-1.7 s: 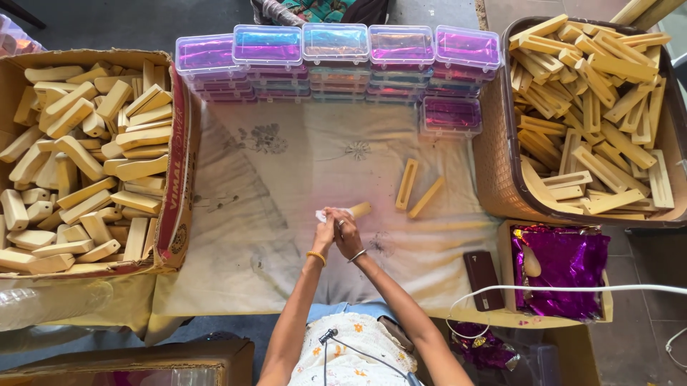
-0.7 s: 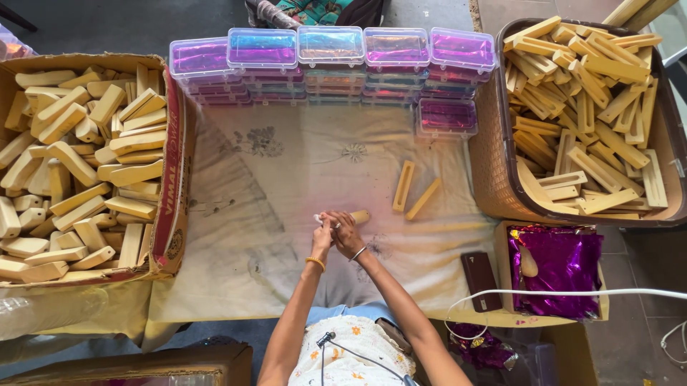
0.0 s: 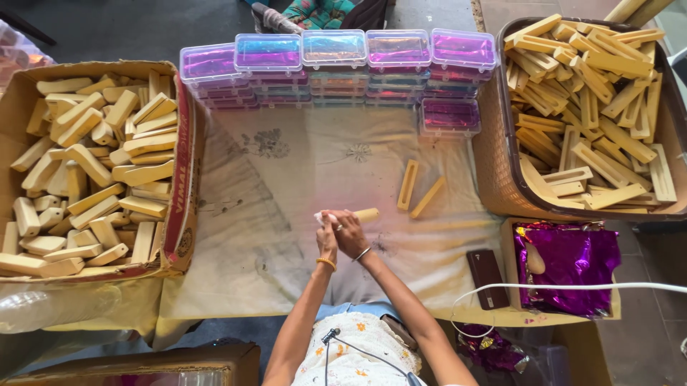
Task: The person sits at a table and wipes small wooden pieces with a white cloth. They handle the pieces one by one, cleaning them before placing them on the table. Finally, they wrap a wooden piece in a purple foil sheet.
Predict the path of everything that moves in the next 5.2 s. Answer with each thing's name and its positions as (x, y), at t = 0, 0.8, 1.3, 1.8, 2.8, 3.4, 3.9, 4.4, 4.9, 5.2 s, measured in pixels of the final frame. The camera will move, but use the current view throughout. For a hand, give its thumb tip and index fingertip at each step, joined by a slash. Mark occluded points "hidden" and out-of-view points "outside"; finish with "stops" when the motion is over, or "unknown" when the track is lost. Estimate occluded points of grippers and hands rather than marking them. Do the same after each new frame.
slotted wooden piece: (353, 218) (349, 218) (366, 229) (357, 222) (365, 229) (355, 214) (338, 214) (336, 214) (342, 216) (335, 214)
white cloth: (324, 218) (347, 214) (358, 214) (367, 214) (354, 215) (388, 205) (360, 218) (359, 200) (351, 216) (335, 207)
left hand: (325, 212)/(337, 229) (329, 203)/(336, 215) (348, 209)/(346, 217) (339, 209)/(340, 211) (342, 208)/(343, 216) (328, 208)/(328, 196) (311, 205)/(312, 191) (317, 206)/(313, 195) (324, 207)/(323, 200) (320, 206)/(323, 202)
right hand: (329, 228)/(325, 211) (344, 219)/(347, 211) (351, 211)/(356, 214) (359, 213)/(365, 218) (348, 210)/(355, 214) (396, 201)/(387, 202) (355, 215)/(352, 211) (353, 210)/(353, 199) (350, 222)/(349, 210) (342, 219)/(337, 207)

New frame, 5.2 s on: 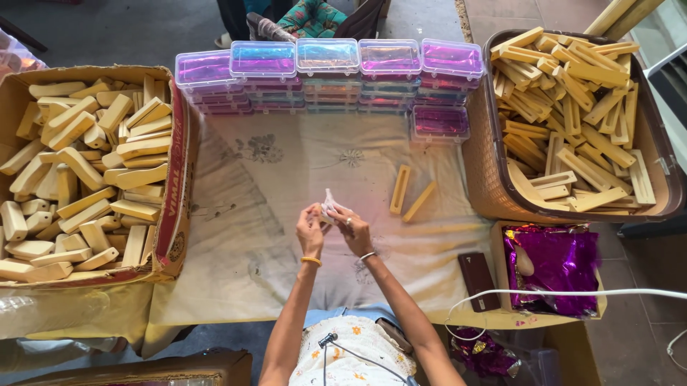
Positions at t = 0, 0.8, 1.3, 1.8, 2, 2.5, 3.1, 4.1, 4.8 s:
slotted wooden piece: (331, 216) (342, 222) (341, 219) (328, 211) (323, 205) (330, 214) (337, 215) (347, 237) (353, 217)
white cloth: (331, 208) (340, 212) (340, 211) (345, 216) (341, 216) (351, 217) (339, 202) (360, 219) (379, 220)
left hand: (316, 208)/(318, 204) (329, 215)/(330, 206) (335, 213)/(336, 205) (306, 201)/(305, 192) (317, 208)/(312, 199) (329, 220)/(328, 214) (331, 213)/(337, 216) (345, 228)/(350, 246) (346, 237)/(330, 227)
right hand: (337, 220)/(332, 208) (345, 223)/(345, 213) (345, 220)/(345, 210) (345, 220)/(344, 211) (340, 217)/(340, 206) (356, 210)/(351, 209) (345, 218)/(345, 207) (364, 213)/(364, 216) (392, 205)/(376, 203)

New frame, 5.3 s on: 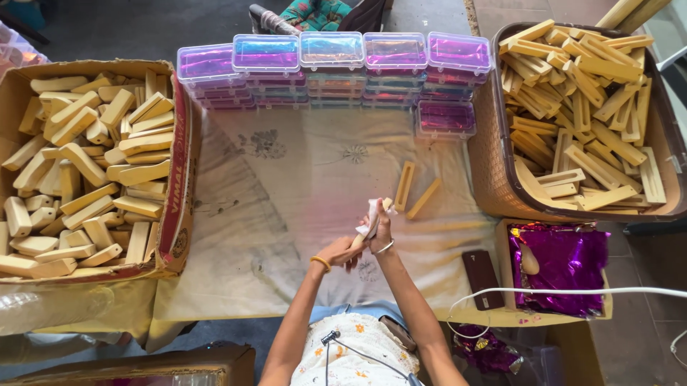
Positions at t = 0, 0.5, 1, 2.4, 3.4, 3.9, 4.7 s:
slotted wooden piece: (369, 225) (372, 232) (360, 233) (366, 217) (333, 227) (330, 225) (345, 222)
white cloth: (371, 217) (383, 219) (386, 216) (365, 216) (342, 231) (348, 231) (369, 212)
left hand: (368, 242)/(356, 259) (356, 228)/(354, 255) (351, 235)/(345, 254) (339, 218)/(333, 206) (330, 217)/(322, 217) (318, 208)/(312, 224) (320, 213)/(322, 229)
right hand: (384, 199)/(374, 206) (400, 200)/(391, 208) (386, 199)/(381, 208) (355, 213)/(358, 212) (340, 237)/(347, 225) (343, 232)/(350, 219) (362, 205)/(373, 204)

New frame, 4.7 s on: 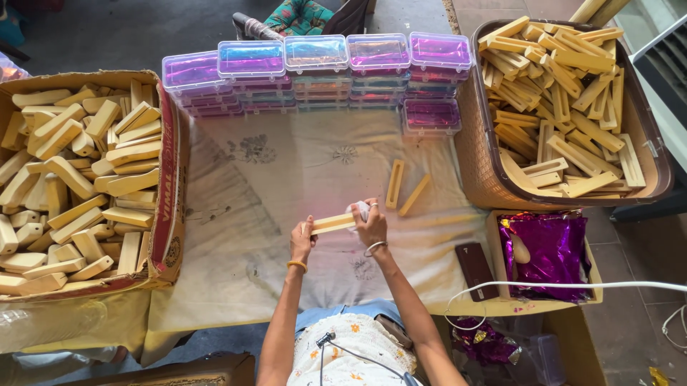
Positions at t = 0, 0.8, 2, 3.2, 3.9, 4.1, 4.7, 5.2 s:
slotted wooden piece: (336, 223) (333, 227) (331, 228) (337, 226) (343, 228) (343, 233) (350, 235) (295, 200)
white cloth: (360, 211) (332, 215) (331, 222) (356, 212) (318, 234) (324, 233) (373, 218) (375, 219)
left hand: (311, 215)/(314, 231) (313, 220)/(318, 228) (315, 217)/(316, 223) (326, 231)/(331, 225) (300, 219)/(318, 220) (305, 220)/(314, 223) (339, 243)/(339, 237) (304, 225)/(301, 217)
right hand: (351, 205)/(363, 203) (343, 223)/(338, 217) (330, 230)/(325, 222) (351, 213)/(352, 208) (315, 240)/(310, 232) (328, 235)/(323, 227) (376, 212)/(377, 208) (372, 210)/(392, 192)

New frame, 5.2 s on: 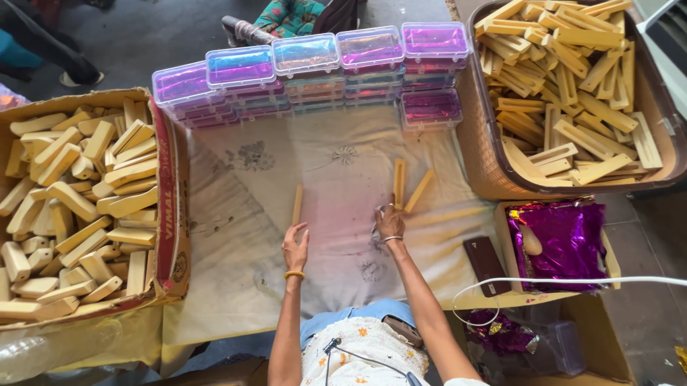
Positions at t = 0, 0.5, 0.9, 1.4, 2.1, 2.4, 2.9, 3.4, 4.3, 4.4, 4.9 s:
slotted wooden piece: (399, 183) (394, 184) (349, 230) (341, 230) (341, 231) (344, 231) (345, 230) (343, 232) (345, 228) stops
white cloth: (379, 220) (379, 225) (359, 231) (363, 213) (362, 212) (338, 227) (360, 218) (354, 223) (363, 215) (364, 214) (332, 228)
left hand: (307, 231)/(304, 223) (314, 234)/(311, 228) (337, 244)/(325, 226) (333, 243)/(324, 231) (328, 242)/(321, 232) (327, 243)/(321, 232) (331, 246)/(325, 234) (331, 246)/(325, 235) (331, 244)/(324, 233) (332, 243)/(326, 233) (326, 238)/(321, 228)
right hand: (375, 210)/(395, 191) (379, 210)/(393, 204) (350, 223)/(356, 221) (365, 224)/(372, 212) (364, 217)/(375, 210) (348, 236)/(343, 229) (372, 225)/(366, 220) (364, 228)/(356, 224) (364, 222)/(366, 215) (365, 225)/(368, 217) (339, 235)/(334, 226)

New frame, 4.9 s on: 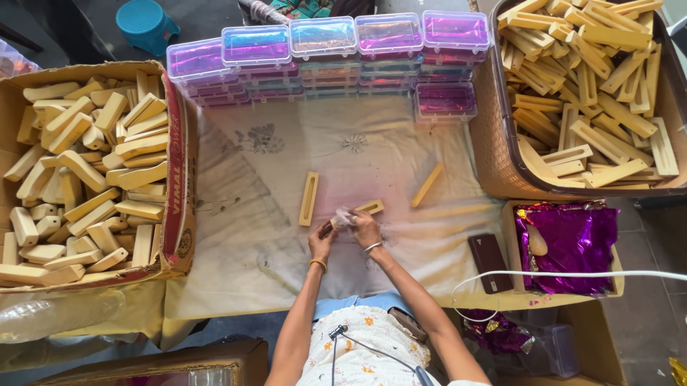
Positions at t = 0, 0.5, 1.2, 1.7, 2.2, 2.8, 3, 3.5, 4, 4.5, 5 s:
slotted wooden piece: (357, 213) (352, 214) (341, 218) (347, 210) (339, 211) (350, 216) (358, 216) (343, 209) (326, 209) (329, 210) (351, 205)
white cloth: (343, 218) (343, 209) (347, 215) (357, 206) (378, 191) (360, 218) (366, 218) (357, 203) (350, 206) (358, 204) (343, 201)
left hand: (336, 227)/(331, 217) (334, 212)/(331, 205) (318, 210)/(322, 209) (328, 197)/(334, 196) (320, 202)/(318, 204) (344, 207)/(340, 202) (346, 207)/(343, 197) (338, 202)/(336, 193) (333, 206)/(328, 198) (340, 208)/(336, 200) (341, 211)/(348, 221)
right hand: (349, 225)/(345, 216) (341, 229)/(348, 201) (349, 227)/(350, 207) (364, 208)/(363, 209) (391, 197)/(386, 194) (369, 208)/(350, 219) (375, 208)/(357, 230) (370, 199)/(358, 216) (353, 208)/(355, 205) (364, 206)/(352, 218) (344, 213)/(340, 196)

